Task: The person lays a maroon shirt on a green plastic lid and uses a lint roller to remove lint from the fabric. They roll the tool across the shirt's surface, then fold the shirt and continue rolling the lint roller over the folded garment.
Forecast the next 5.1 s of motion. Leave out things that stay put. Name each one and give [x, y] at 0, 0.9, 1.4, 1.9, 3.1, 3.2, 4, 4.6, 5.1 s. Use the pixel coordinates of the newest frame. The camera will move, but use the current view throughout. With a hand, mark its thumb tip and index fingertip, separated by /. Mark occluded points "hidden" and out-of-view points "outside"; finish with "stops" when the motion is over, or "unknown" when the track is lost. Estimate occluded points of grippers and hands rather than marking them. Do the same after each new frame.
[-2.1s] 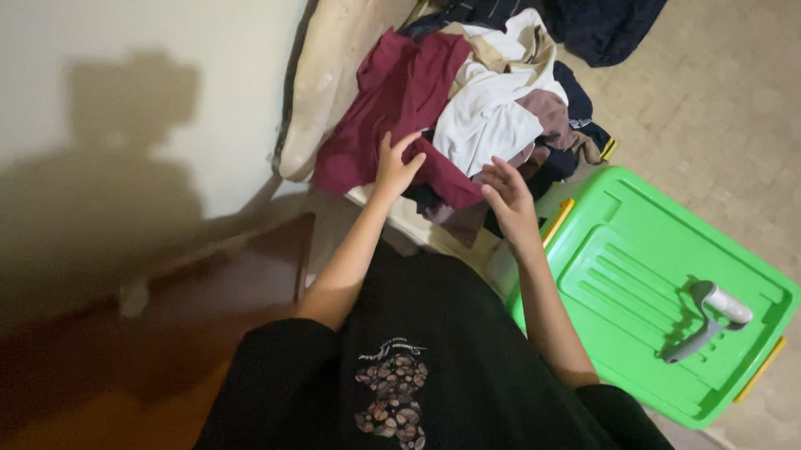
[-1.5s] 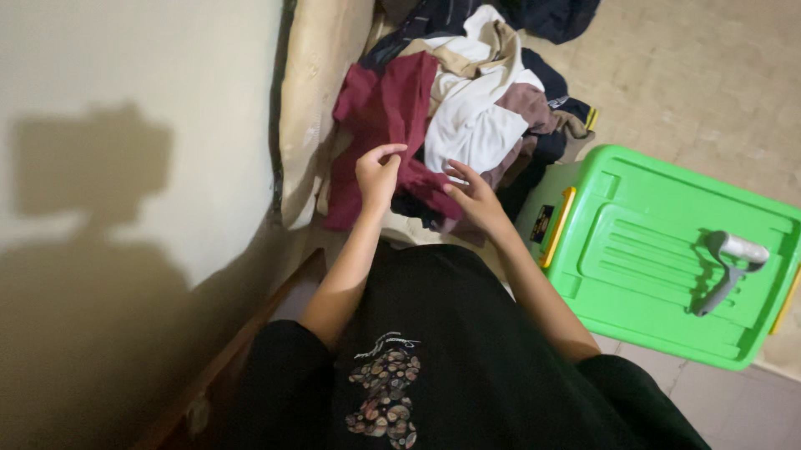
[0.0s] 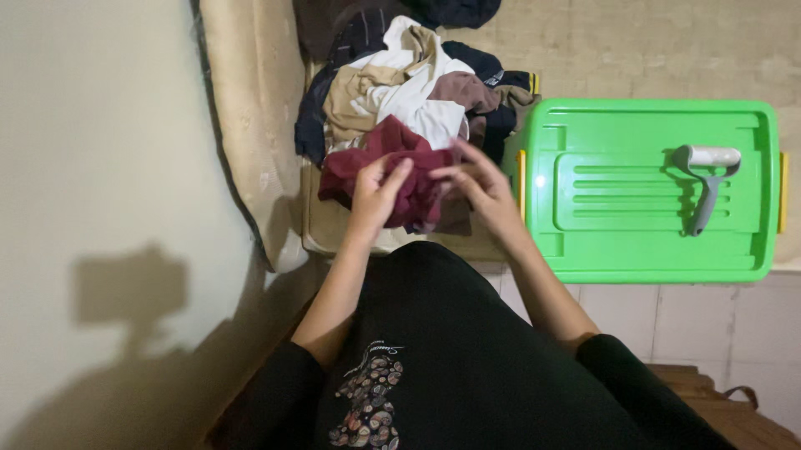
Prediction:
maroon polo shirt: [390, 175] [451, 173] [435, 182] [449, 166] [421, 176] [423, 166] [601, 84] [573, 99] [573, 99]
gray-handled lint roller: [708, 181] [708, 181] [708, 181] [708, 181] [708, 181] [708, 181] [743, 166] [661, 146] [467, 104]
left hand: [408, 162]/[415, 159] [411, 176]/[402, 142] [367, 160]/[355, 137] [389, 169]/[405, 143] [440, 163]/[439, 146] [437, 150]/[435, 133] [717, 106]/[739, 52] [645, 192]/[628, 169] [469, 140]/[464, 129]
right hand: [452, 173]/[450, 135] [528, 160]/[526, 144] [526, 185]/[521, 158] [531, 168]/[536, 147] [595, 163]/[610, 141] [649, 157]/[672, 135] [703, 199]/[741, 167] [616, 193]/[675, 162] [536, 172]/[551, 131]

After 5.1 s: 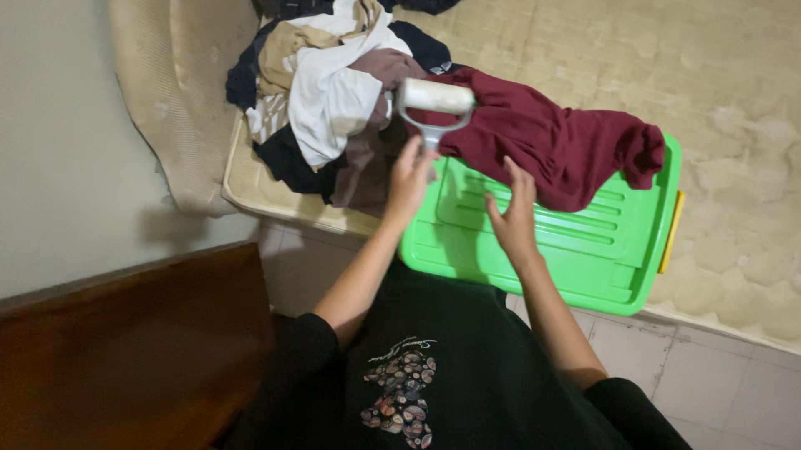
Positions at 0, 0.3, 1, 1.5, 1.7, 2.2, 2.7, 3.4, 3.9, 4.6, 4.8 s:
maroon polo shirt: [538, 138] [538, 138] [538, 138] [538, 138] [541, 130] [529, 124] [516, 126] [512, 127] [519, 133] [520, 141] [524, 148]
gray-handled lint roller: [433, 120] [355, 102] [356, 86] stops
left hand: [433, 154]/[432, 143] [370, 128]/[356, 114] [416, 151]/[392, 120] [501, 182]/[511, 148] [496, 172]/[497, 160] [471, 132]/[466, 129] [459, 169]/[465, 135] [483, 176]/[482, 178] [463, 186]/[473, 156] [482, 182]/[481, 174] [484, 208]/[477, 202]
right hand: [490, 198]/[508, 161] [481, 199]/[493, 162] [538, 195]/[545, 169] [595, 188]/[612, 168] [624, 185]/[659, 170] [636, 164]/[640, 158] [630, 177]/[630, 157] [576, 198]/[586, 153] [608, 226]/[587, 221] [594, 205]/[577, 198] [571, 222]/[567, 225]

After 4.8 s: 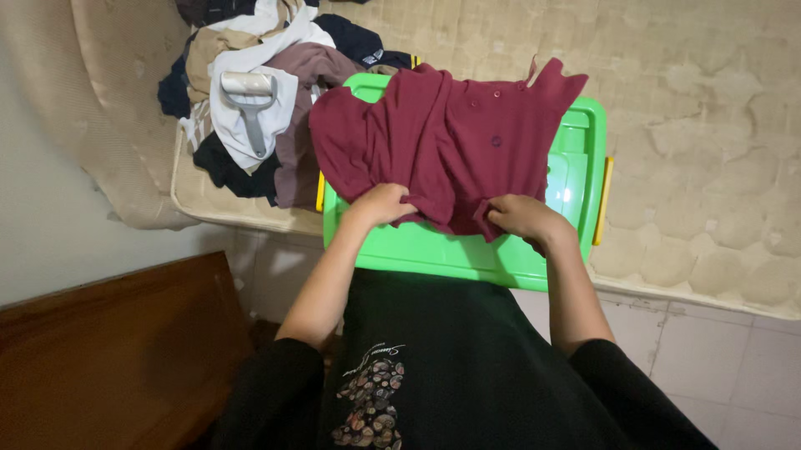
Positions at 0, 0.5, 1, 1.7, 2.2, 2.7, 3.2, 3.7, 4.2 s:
maroon polo shirt: [441, 148] [509, 62] [448, 143] [445, 158] [448, 148] [448, 149] [448, 147] stops
left hand: [410, 212]/[404, 207] [355, 42]/[369, 12] [343, 188]/[360, 178] [412, 164]/[401, 130] [429, 175]/[418, 133] [435, 184]/[431, 141] [425, 148]/[413, 106] [328, 146]/[303, 133] [316, 146]/[304, 134]
right hand: [495, 217]/[494, 220] [679, 28]/outside [521, 225]/[505, 224] [498, 142]/[507, 111] [496, 162]/[513, 136] [492, 166]/[516, 138] [501, 124]/[523, 101] [516, 139]/[518, 119] [464, 208]/[468, 178]

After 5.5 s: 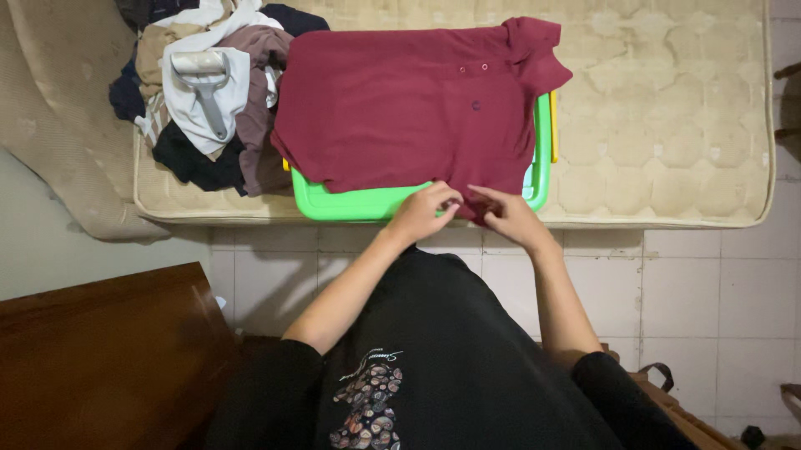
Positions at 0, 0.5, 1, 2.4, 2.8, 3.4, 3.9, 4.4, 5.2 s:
maroon polo shirt: [416, 110] [419, 100] [425, 88] [423, 99] [429, 96] [429, 96] [429, 96] [429, 96] [429, 107]
left hand: [454, 207]/[457, 199] [297, 143]/[279, 119] [281, 106]/[268, 89] [343, 78]/[326, 47] [346, 129]/[312, 102] [431, 204]/[419, 163] [425, 219]/[421, 184] [421, 222]/[416, 186] [467, 215]/[465, 200]
right hand: [491, 212]/[473, 185] [508, 114]/[505, 91] [513, 74]/[514, 47] [505, 43]/[509, 21] [482, 148]/[486, 120] [460, 196]/[468, 166] [478, 216]/[465, 177] [488, 216]/[457, 180] [525, 210]/[536, 193]

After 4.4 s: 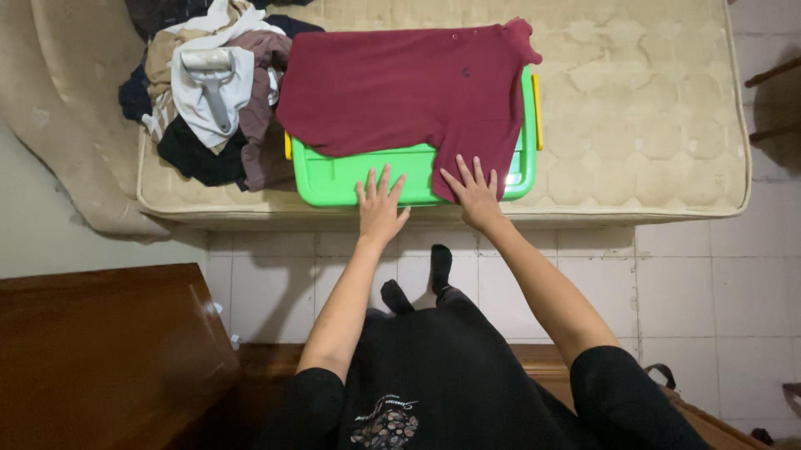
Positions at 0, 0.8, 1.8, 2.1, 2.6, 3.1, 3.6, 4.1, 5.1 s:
maroon polo shirt: [411, 95] [413, 102] [413, 101] [453, 101] stops
gray-handled lint roller: [209, 80] [209, 80] [209, 80] [209, 80] [209, 80] [209, 80] [209, 80] [209, 80] [254, 101]
left hand: [408, 211]/[403, 175] [451, 202]/[448, 187] [448, 209]/[439, 196] [431, 224]/[409, 196] [362, 245]/[323, 218] [256, 262]/[215, 235] [221, 222]/[185, 195] [212, 179]/[174, 151] [207, 181]/[176, 146]
right hand: [472, 206]/[441, 171] [506, 198]/[516, 183] [503, 214]/[507, 200] [472, 213]/[478, 177] [386, 226]/[377, 184] [298, 226]/[289, 189] [269, 190]/[263, 159] [258, 143]/[261, 118] [272, 137]/[278, 134]

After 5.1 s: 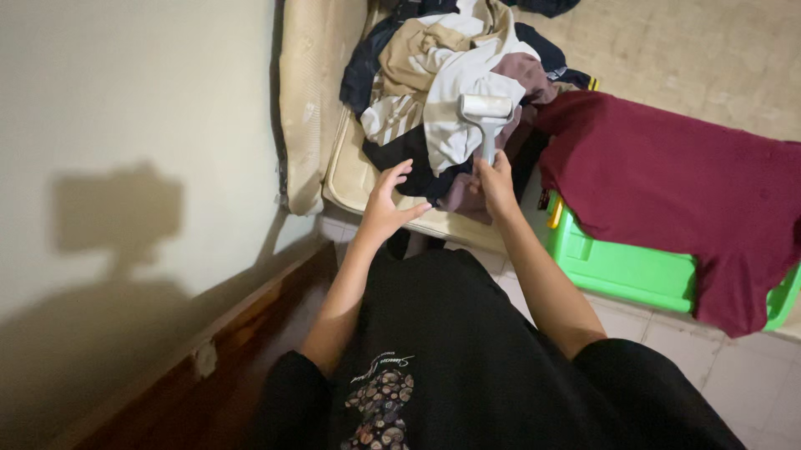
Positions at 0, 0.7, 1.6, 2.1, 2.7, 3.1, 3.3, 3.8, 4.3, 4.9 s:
gray-handled lint roller: [487, 126] [561, 234] [714, 341] [752, 368] [775, 312] [749, 311] [756, 318] [749, 284] [770, 291] [754, 315]
left hand: [428, 207]/[410, 161] [487, 246]/[487, 196] [610, 320]/[624, 273] [657, 341]/[675, 300] [681, 311]/[683, 256] [685, 310]/[684, 252] [686, 310]/[687, 249] [683, 319]/[686, 251] [681, 323]/[691, 251] [683, 322]/[692, 251]
right hand: [478, 161]/[483, 159] [540, 265]/[548, 266] [692, 359]/[675, 358] [729, 383]/[713, 379] [758, 326]/[744, 328] [733, 326]/[723, 331] [740, 336]/[733, 344] [732, 309]/[719, 301] [756, 315]/[754, 285] [736, 333]/[730, 311]

